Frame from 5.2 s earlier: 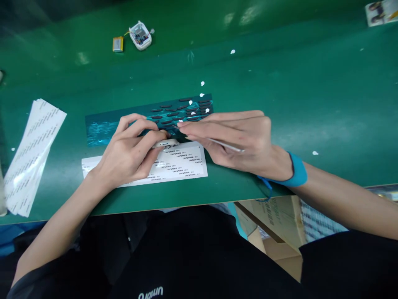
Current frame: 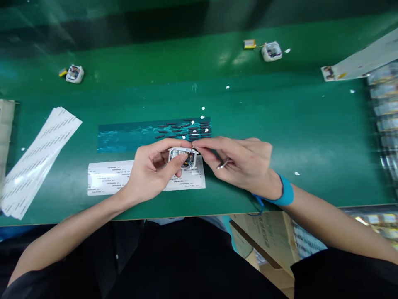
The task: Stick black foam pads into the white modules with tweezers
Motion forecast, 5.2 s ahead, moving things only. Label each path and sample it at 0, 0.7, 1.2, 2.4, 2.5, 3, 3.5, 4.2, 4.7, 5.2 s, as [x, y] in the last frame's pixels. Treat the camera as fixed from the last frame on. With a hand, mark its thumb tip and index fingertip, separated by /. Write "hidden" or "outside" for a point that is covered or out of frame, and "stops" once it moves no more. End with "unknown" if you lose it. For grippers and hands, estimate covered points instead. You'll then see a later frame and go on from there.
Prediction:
metal tweezers: [218, 158] [220, 163] [228, 177] [225, 165] [216, 175] [220, 173] [208, 181] [226, 146] [251, 122] [227, 131]
white module with yellow battery: [183, 158] [180, 158] [182, 164] [179, 156] [180, 157] [180, 158] [180, 161] [184, 164] stops
left hand: [191, 155]/[194, 150] [187, 156]/[193, 149] [188, 165]/[199, 153] [180, 156]/[187, 145] [182, 156]/[186, 145] [185, 158]/[186, 151] [185, 156]/[187, 154] [191, 165]/[188, 159] [191, 170]/[194, 169] [187, 167]/[190, 164]
right hand: [199, 147]/[191, 150] [197, 146]/[192, 147] [203, 154]/[193, 155] [215, 141]/[199, 133] [207, 150]/[192, 149] [207, 150]/[196, 155] [202, 159]/[188, 156] [187, 154]/[186, 156] [226, 110]/[215, 143] [202, 140]/[208, 152]

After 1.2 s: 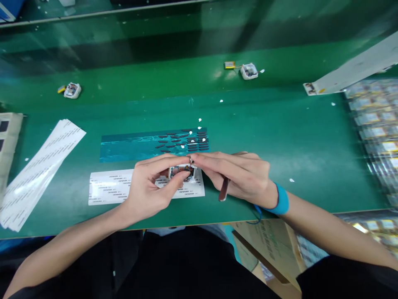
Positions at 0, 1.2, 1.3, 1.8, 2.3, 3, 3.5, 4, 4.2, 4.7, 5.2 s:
metal tweezers: [225, 184] [222, 173] [214, 183] [218, 181] [207, 189] [223, 155] [243, 133] [223, 141] [221, 141] [220, 140] [229, 142]
white module with yellow battery: [182, 173] [179, 165] [180, 166] [180, 167] [180, 169] [183, 173] [185, 178] [185, 175] [185, 173] [185, 172] [192, 176]
left hand: [187, 173]/[197, 162] [180, 165]/[186, 154] [182, 165]/[186, 155] [184, 167]/[185, 160] [185, 165]/[186, 163] [191, 174]/[188, 168] [191, 179]/[193, 177] [186, 175]/[189, 172] [186, 173]/[187, 171] [187, 173]/[186, 170] [197, 185]/[202, 168]
right hand: [201, 163]/[192, 164] [212, 151]/[197, 143] [205, 159]/[191, 158] [205, 159]/[195, 163] [201, 168]/[188, 165] [186, 163]/[185, 165] [220, 124]/[213, 152] [200, 150]/[207, 160] [198, 149]/[204, 160] [203, 145]/[206, 156] [207, 148]/[205, 160]

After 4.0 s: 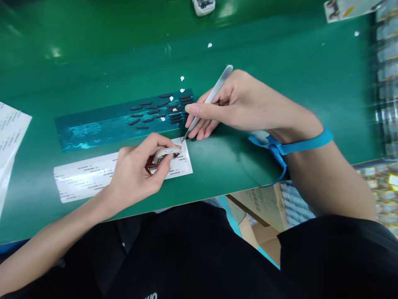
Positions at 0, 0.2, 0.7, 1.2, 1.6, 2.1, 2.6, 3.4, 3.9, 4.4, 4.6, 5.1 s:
metal tweezers: [208, 102] [205, 103] [203, 100] [211, 95] [206, 96] [212, 99] [194, 107] [174, 122] [173, 126] [202, 113] [212, 126] [193, 165]
white module with yellow battery: [166, 154] [165, 153] [165, 151] [167, 157] [166, 157] [166, 159] [120, 140] [132, 154] [134, 150] hidden [61, 85] [113, 119]
left hand: [169, 154]/[172, 150] [168, 152]/[169, 149] [169, 151]/[168, 148] [180, 165]/[182, 144] [180, 166]/[185, 141] [176, 162]/[183, 145] [117, 144]/[130, 140] [125, 147]/[142, 147] [128, 145]/[139, 149] [82, 123]/[95, 127] [86, 91]/[89, 97] [132, 123]/[116, 136]
right hand: [178, 119]/[190, 133] [176, 118]/[188, 133] [180, 110]/[188, 128] [177, 112]/[181, 132] [167, 111]/[180, 133] [169, 127]/[180, 145] [168, 119]/[162, 130] [157, 128]/[151, 138] [155, 130]/[147, 129] [175, 114]/[152, 109] [182, 121]/[154, 113] [171, 157]/[157, 153]

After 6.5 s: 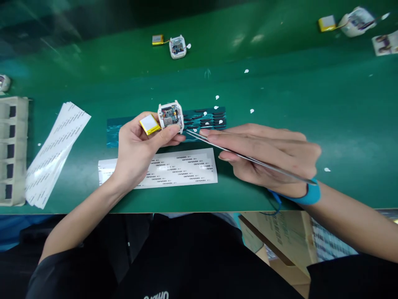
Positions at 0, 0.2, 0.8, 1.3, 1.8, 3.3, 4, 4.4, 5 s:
metal tweezers: [248, 158] [240, 161] [226, 159] [288, 160] [235, 167] [236, 178] [221, 168] [218, 172] [239, 166]
white module with yellow battery: [170, 117] [140, 82] [122, 85] [101, 88] stops
white module with yellow battery: [177, 47] [177, 47] [166, 45] [158, 106] [199, 148] [191, 159] [187, 155] [187, 156] [193, 163]
left hand: [184, 127]/[170, 126] [155, 87]/[139, 87] [170, 56]/[160, 37] [175, 105]/[160, 96] [205, 145]/[212, 136] [200, 158]/[201, 153] [200, 152]/[187, 145] [201, 157]/[187, 147] [197, 160]/[184, 163]
right hand: [211, 153]/[197, 144] [210, 156]/[198, 148] [205, 154]/[200, 143] [249, 147]/[224, 149] [218, 140]/[210, 145] [209, 152]/[199, 152] [219, 140]/[204, 138] [224, 148]/[205, 148] [209, 149]/[200, 154]

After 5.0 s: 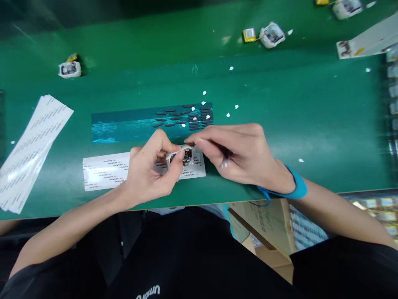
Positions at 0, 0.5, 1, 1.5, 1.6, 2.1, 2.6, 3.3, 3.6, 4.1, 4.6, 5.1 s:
metal tweezers: [224, 158] [217, 128] [249, 114] [223, 116] [223, 116] [232, 107] [248, 107] [233, 113] [231, 113] [235, 115] [211, 123] [202, 121]
white module with yellow battery: [180, 155] [184, 153] [183, 158] [183, 156] [183, 155] [182, 155] [192, 158] [192, 160] [191, 160] [191, 161] [152, 136] [171, 140]
left hand: [184, 153]/[171, 157] [193, 158]/[189, 148] [186, 158]/[190, 156] [186, 155]/[190, 154] [186, 155]/[189, 154] [187, 153]/[189, 152] [198, 171]/[205, 150] [199, 171]/[204, 151] [199, 171]/[205, 152] [195, 164]/[203, 151] [158, 133]/[160, 135] [169, 138]/[173, 139]
right hand: [196, 142]/[188, 148] [186, 143]/[195, 154] [227, 116]/[226, 147] [206, 118]/[208, 136] [206, 117]/[208, 136] [221, 110]/[213, 126] [229, 106]/[218, 134] [210, 113]/[209, 139] [209, 112]/[209, 138] [197, 139]/[193, 142] [196, 127]/[183, 128] [190, 124]/[178, 124]

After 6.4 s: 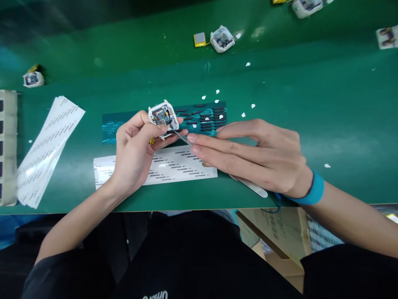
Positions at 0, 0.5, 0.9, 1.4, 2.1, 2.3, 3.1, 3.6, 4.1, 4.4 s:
metal tweezers: [219, 163] [228, 167] [235, 160] [231, 152] [251, 145] [250, 148] [234, 155] [233, 149] [235, 144] [239, 147]
white module with yellow battery: [164, 119] [166, 128] [168, 131] [169, 123] [161, 117] [152, 95] [111, 46] stops
white module with yellow battery: [222, 39] [222, 39] [222, 39] [222, 39] [222, 39] [222, 39] [179, 37] [199, 134] [193, 138] [195, 144]
left hand: [168, 126]/[154, 136] [172, 133]/[157, 143] [175, 135]/[159, 145] [182, 126]/[172, 134] [187, 123]/[170, 127] [167, 94]/[146, 86] [193, 32]/[175, 27] [228, 132]/[199, 127] [222, 133]/[191, 135] [211, 140]/[207, 136]
right hand: [208, 157]/[186, 158] [217, 157]/[193, 153] [220, 154]/[189, 156] [213, 148]/[188, 154] [222, 137]/[208, 128] [221, 138]/[211, 133] [224, 149]/[215, 150] [212, 140]/[216, 128] [217, 134]/[210, 138] [218, 135]/[212, 140]

